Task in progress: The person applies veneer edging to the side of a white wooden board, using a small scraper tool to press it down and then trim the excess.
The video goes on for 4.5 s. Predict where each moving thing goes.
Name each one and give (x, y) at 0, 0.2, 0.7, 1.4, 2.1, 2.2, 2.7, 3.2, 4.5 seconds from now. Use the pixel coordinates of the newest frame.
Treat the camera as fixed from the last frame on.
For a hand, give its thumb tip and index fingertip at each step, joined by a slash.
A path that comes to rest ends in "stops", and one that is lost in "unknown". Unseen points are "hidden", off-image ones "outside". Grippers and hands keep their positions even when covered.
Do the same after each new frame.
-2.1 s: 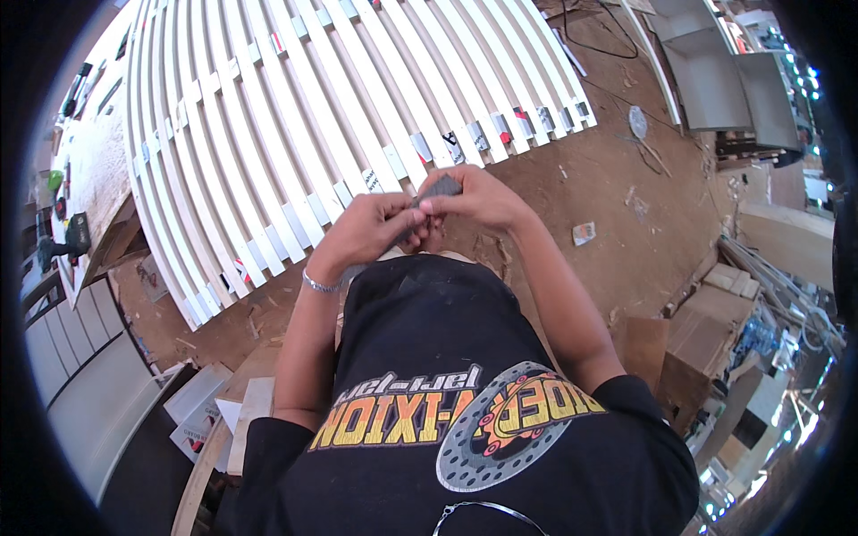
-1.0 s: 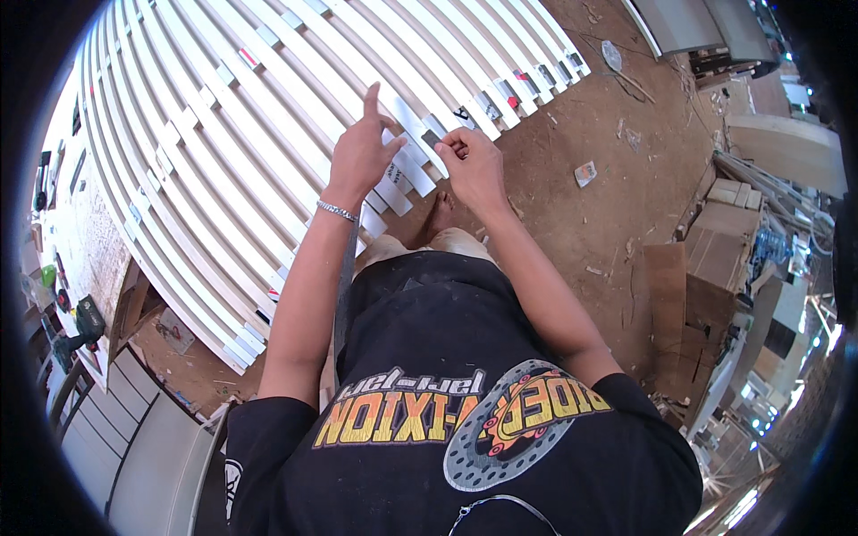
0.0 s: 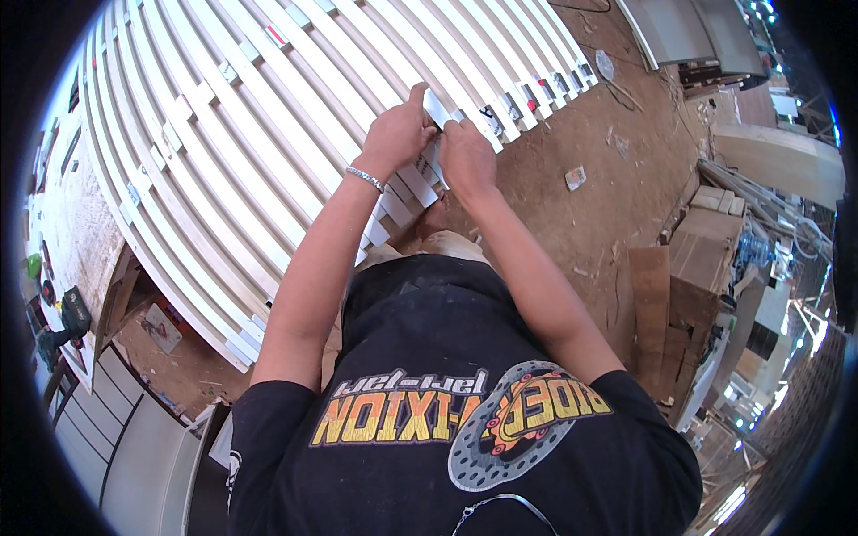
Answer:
long gray veneer edging strip: (363, 252) (368, 250) (383, 245) (471, 239) (353, 341) (347, 315) hidden hidden (492, 257)
small gray veneer piece: hidden hidden hidden (482, 212) (456, 152) (446, 149) (427, 153) hidden hidden
left hand: (432, 129)/(423, 88) (433, 131)/(424, 87) (464, 162)/(413, 89) (483, 249)/(471, 255) (411, 153)/(405, 140) (411, 157)/(405, 148) (417, 160)/(407, 157) (422, 163)/(409, 145) (492, 262)/(486, 269)
right hand: (444, 134)/(450, 137) (453, 145)/(456, 147) (431, 148)/(435, 143) (477, 235)/(468, 236) (462, 162)/(463, 157) (456, 160)/(459, 155) (437, 163)/(440, 165) (434, 167)/(444, 161) (486, 241)/(480, 246)

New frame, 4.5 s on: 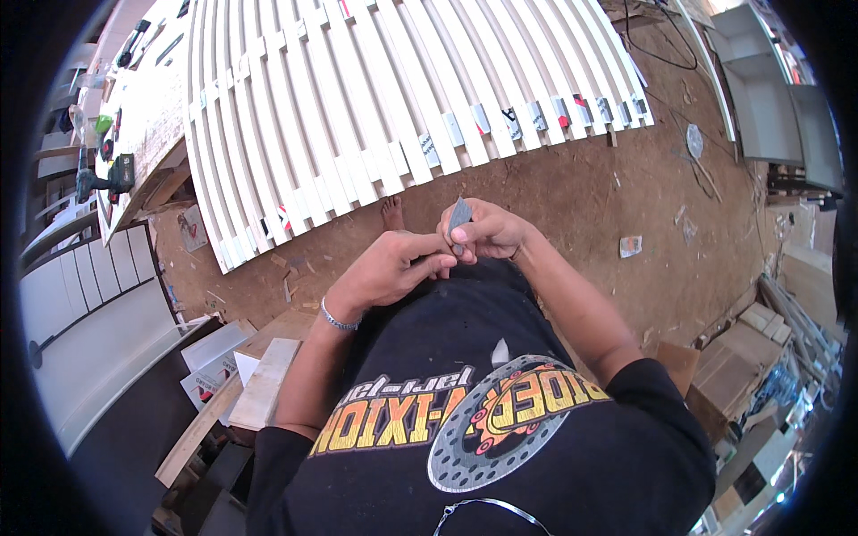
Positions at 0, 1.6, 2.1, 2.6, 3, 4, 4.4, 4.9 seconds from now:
long gray veneer edging strip: (452, 247) hidden hidden (189, 174) (272, 268) (447, 249) (379, 277) (291, 256)
small gray veneer piece: (460, 217) (414, 147) (414, 151) hidden hidden hidden hidden hidden
small gray veneer piece: hidden hidden hidden hidden hidden (476, 226) (402, 255) (410, 195)
right hand: (449, 227)/(447, 233) (415, 153)/(423, 155) (416, 158)/(418, 154) (430, 186)/(430, 169) (329, 200)/(341, 156) (463, 244)/(460, 240) (389, 275)/(387, 272) (410, 200)/(409, 190)

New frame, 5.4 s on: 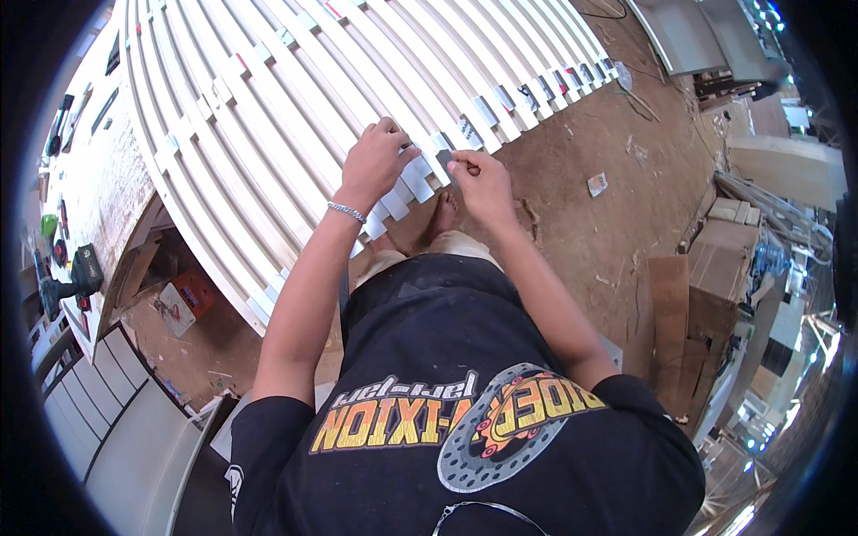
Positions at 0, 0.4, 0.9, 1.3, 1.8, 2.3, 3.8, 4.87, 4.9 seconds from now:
long gray veneer edging strip: (345, 285) (343, 286) (340, 287) (338, 288) (344, 272) (335, 259) (337, 294) (440, 248) (442, 250)
small gray veneer piece: (446, 161) (427, 151) (410, 155) (422, 157) (426, 167) (416, 164) (415, 148) hidden hidden
left hand: (415, 149)/(407, 148) (415, 151)/(407, 147) (408, 155)/(407, 148) (406, 149)/(405, 147) (417, 149)/(402, 149) (410, 148)/(395, 147) (409, 154)/(404, 149) (445, 250)/(449, 258) (448, 254)/(452, 261)
right hand: (452, 166)/(455, 159) (434, 157)/(440, 155) (421, 160)/(422, 154) (430, 163)/(433, 164) (435, 176)/(438, 175) (427, 173)/(431, 170) (423, 160)/(428, 157) (447, 232)/(438, 233) (450, 234)/(440, 236)

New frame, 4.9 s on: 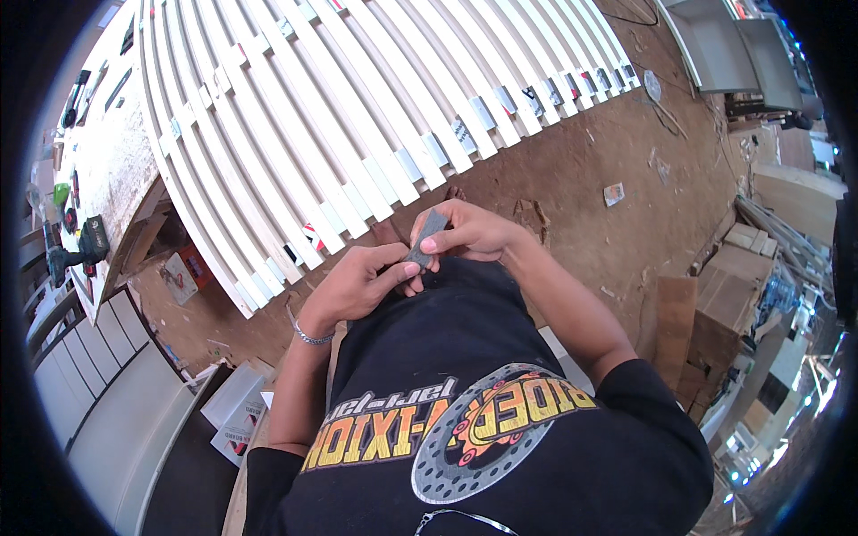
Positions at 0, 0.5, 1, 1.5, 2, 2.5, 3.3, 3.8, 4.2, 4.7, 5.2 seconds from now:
long gray veneer edging strip: (414, 259) (382, 217) (432, 211) (425, 215) (337, 295) (330, 277) (330, 266) (331, 284) (332, 294) (331, 303) (335, 306)
small gray veneer piece: (433, 226) (444, 204) (480, 190) (487, 180) (424, 192) (412, 203) (394, 175) (389, 163) (391, 161) (389, 159) hidden
left hand: (418, 264)/(425, 270) (406, 207)/(405, 212) (450, 210)/(427, 196) (439, 214)/(422, 191) (359, 168)/(354, 166) (370, 153)/(355, 134) (373, 149)/(361, 139) (377, 148)/(363, 141) (379, 153)/(362, 140) stops
right hand: (423, 243)/(415, 243) (433, 208)/(427, 204) (470, 189)/(470, 175) (477, 180)/(474, 175) (433, 196)/(439, 193) (421, 209)/(429, 203) (399, 185)/(411, 188) (395, 177)/(402, 177) (394, 171)/(405, 172) (395, 170)/(401, 168) (397, 174)/(408, 174)

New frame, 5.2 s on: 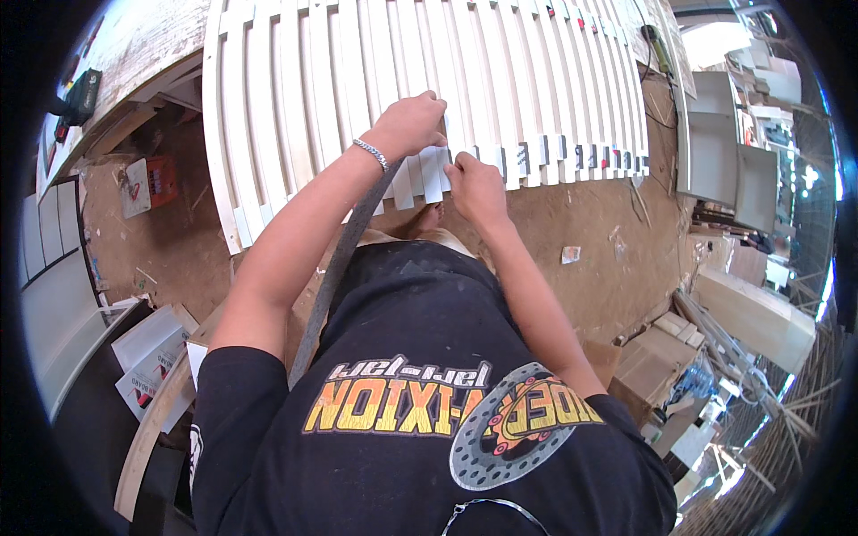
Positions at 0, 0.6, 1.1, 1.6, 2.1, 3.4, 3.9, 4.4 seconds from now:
long gray veneer edging strip: (334, 272) (366, 237) (400, 274) (455, 273) (344, 275) hidden hidden hidden
small gray veneer piece: hidden hidden hidden (473, 233) (455, 196) (433, 184) (426, 174) (425, 171)
left hand: (440, 143)/(430, 120) (444, 140)/(432, 130) (453, 136)/(441, 139) (449, 275)/(439, 275) (389, 153)/(366, 148) (419, 179)/(416, 154) (415, 177)/(413, 156) (411, 181)/(413, 157)
right hand: (451, 166)/(458, 171) (439, 162)/(446, 167) (444, 183)/(441, 181) (460, 248)/(446, 256) (450, 211)/(454, 210) (429, 200)/(439, 207) (425, 190)/(436, 199) (425, 186)/(433, 194)

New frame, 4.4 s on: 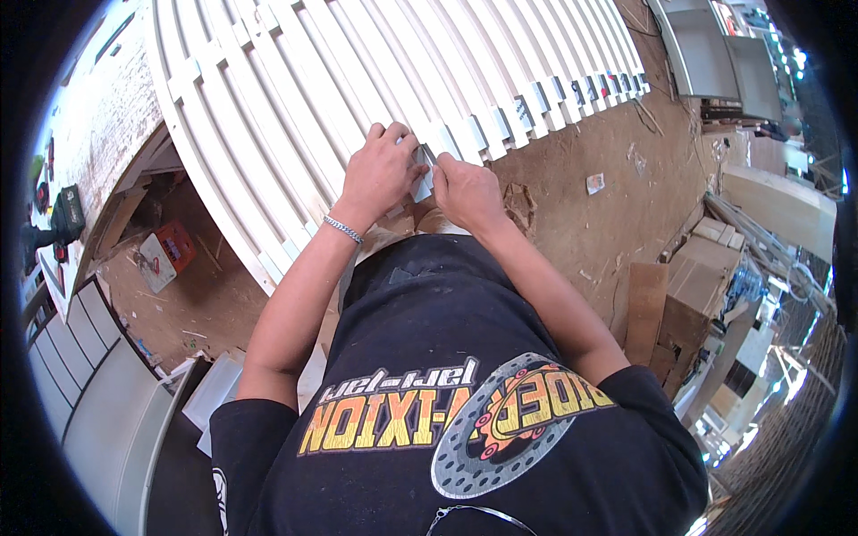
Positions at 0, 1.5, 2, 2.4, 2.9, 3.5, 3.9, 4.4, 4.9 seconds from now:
small gray veneer piece: (429, 155) (459, 179) (440, 165) (449, 177) (436, 178) (414, 160) hidden hidden hidden
left hand: (419, 169)/(413, 145) (434, 191)/(417, 127) (442, 191)/(424, 125) (428, 186)/(412, 146) (408, 149)/(407, 144) (403, 149)/(409, 145) (408, 154)/(409, 147) (410, 155)/(409, 142) (116, 357)/(108, 355)
right hand: (434, 170)/(444, 175) (465, 194)/(470, 191) (448, 182)/(453, 186) (457, 191)/(461, 194) (442, 194)/(445, 196) (424, 185)/(425, 184) (416, 180)/(422, 185) (415, 183)/(426, 193) (421, 180)/(434, 184)

